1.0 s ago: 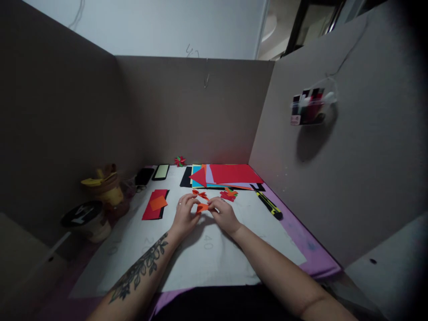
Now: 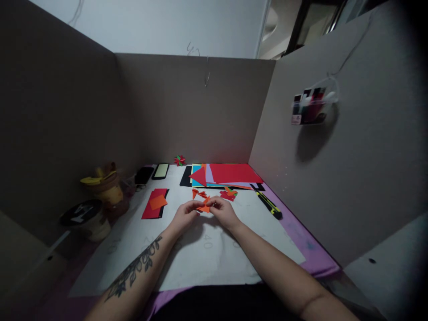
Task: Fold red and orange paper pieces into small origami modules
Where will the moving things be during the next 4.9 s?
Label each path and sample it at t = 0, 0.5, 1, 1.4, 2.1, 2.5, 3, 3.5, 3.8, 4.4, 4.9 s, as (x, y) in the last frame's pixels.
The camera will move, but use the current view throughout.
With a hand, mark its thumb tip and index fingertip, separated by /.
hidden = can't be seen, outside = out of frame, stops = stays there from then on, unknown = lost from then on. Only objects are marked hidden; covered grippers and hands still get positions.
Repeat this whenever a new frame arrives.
left hand: (197, 212)/(204, 206) (202, 210)/(202, 210) (202, 207)/(199, 210) (199, 206)/(194, 202) (202, 211)/(203, 206) (205, 212)/(203, 203) (199, 204)/(195, 198) (202, 207)/(199, 199) (200, 206)/(199, 198) (192, 200)/(187, 196) (199, 206)/(196, 199)
right hand: (211, 208)/(207, 206) (206, 208)/(207, 207) (205, 206)/(209, 206) (208, 203)/(214, 199) (207, 207)/(210, 203) (206, 208)/(210, 203) (208, 204)/(213, 202) (206, 207)/(207, 211) stops

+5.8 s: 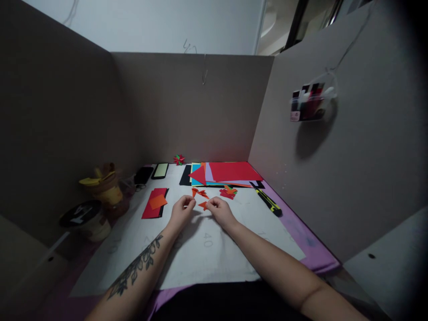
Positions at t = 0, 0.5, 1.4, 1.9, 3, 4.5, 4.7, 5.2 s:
left hand: (196, 201)/(195, 203) (196, 204)/(197, 207) (197, 204)/(200, 203) (202, 210)/(205, 209) (201, 209)/(203, 207) (199, 205)/(200, 209) (199, 204)/(200, 209) (200, 205)/(201, 206)
right hand: (207, 203)/(208, 208) (207, 202)/(208, 207) (209, 204)/(205, 197) (207, 202)/(208, 205) (205, 206)/(205, 206) stops

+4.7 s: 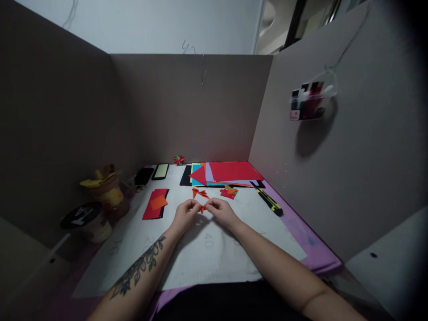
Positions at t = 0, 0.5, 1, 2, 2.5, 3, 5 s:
small folded orange paper module: (203, 209) (203, 206) (204, 204) (203, 208) (203, 209) (205, 212) (210, 201)
left hand: (200, 205)/(200, 210) (200, 206)/(202, 206) (202, 207)/(202, 203) (201, 205)/(202, 209) (202, 207)/(205, 208) (203, 208)/(203, 212) (192, 266)/(198, 261)
right hand: (206, 206)/(205, 209) (207, 208)/(205, 208) (206, 205)/(204, 207) (208, 204)/(206, 202) (207, 205)/(207, 203) (207, 207)/(208, 203) (214, 199)/(217, 197)

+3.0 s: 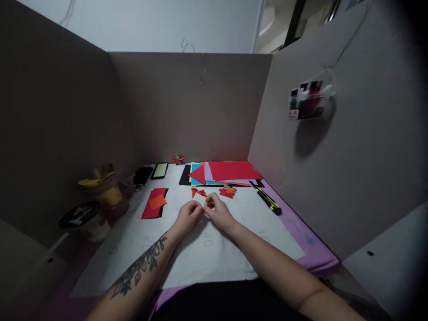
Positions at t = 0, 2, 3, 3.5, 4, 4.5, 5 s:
small folded orange paper module: (204, 211) (208, 200) (205, 210) (206, 215) (206, 209) (202, 205) (204, 209)
left hand: (202, 207)/(202, 212) (191, 264)/(197, 260) (204, 209)/(202, 199) (202, 207)/(202, 202) (204, 206)/(202, 200) (198, 201)/(194, 198) (200, 204)/(197, 198)
right hand: (206, 206)/(207, 203) (213, 198)/(216, 196) (208, 205)/(209, 202) (206, 208)/(206, 202) (206, 210)/(205, 202) (209, 204)/(209, 200) (206, 206)/(205, 202)

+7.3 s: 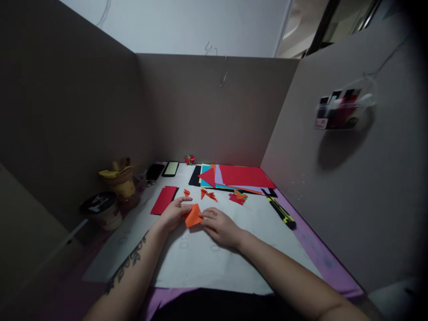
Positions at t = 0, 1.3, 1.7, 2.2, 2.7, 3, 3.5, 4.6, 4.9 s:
orange paper square: (193, 216) (209, 210) (209, 209) (210, 210) (210, 210) (210, 211) (209, 213) (209, 206) (209, 207)
left hand: (194, 207)/(192, 199) (209, 213)/(206, 214) (206, 212)/(203, 215) (206, 212)/(201, 216) (206, 212)/(202, 216) (207, 212)/(202, 217) (206, 212)/(202, 217) (204, 208)/(198, 212) (204, 208)/(198, 212)
right hand: (207, 226)/(199, 224) (211, 208)/(213, 210) (212, 208)/(213, 210) (212, 208)/(214, 211) (212, 208)/(215, 211) (211, 208)/(216, 210) (211, 211)/(214, 209) (216, 206)/(222, 203) (216, 206)/(221, 203)

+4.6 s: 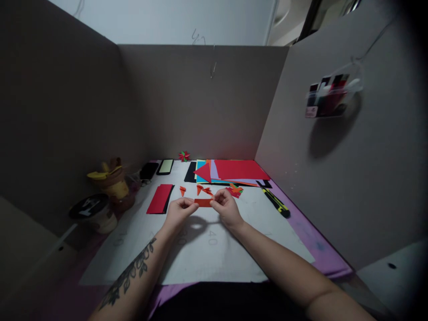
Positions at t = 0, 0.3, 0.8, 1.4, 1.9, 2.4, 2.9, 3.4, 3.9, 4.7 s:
orange paper square: (203, 202) (203, 203) (203, 203) (203, 212) (201, 211) (202, 211) (201, 216) stops
left hand: (199, 204)/(194, 209) (199, 204)/(193, 209) (199, 204)/(191, 209) (196, 215)/(195, 209) (195, 215)/(196, 213) (195, 214)/(196, 214) (194, 219)/(195, 219) (194, 219)/(194, 217) (192, 215)/(200, 215) (192, 218)/(199, 220)
right hand: (211, 201)/(217, 198) (211, 202)/(216, 198) (210, 202)/(216, 199) (210, 209)/(212, 203) (210, 209)/(209, 206) (209, 208)/(205, 205) (208, 213)/(202, 211) (208, 214)/(203, 215) (207, 213)/(202, 216) (199, 224)/(194, 226)

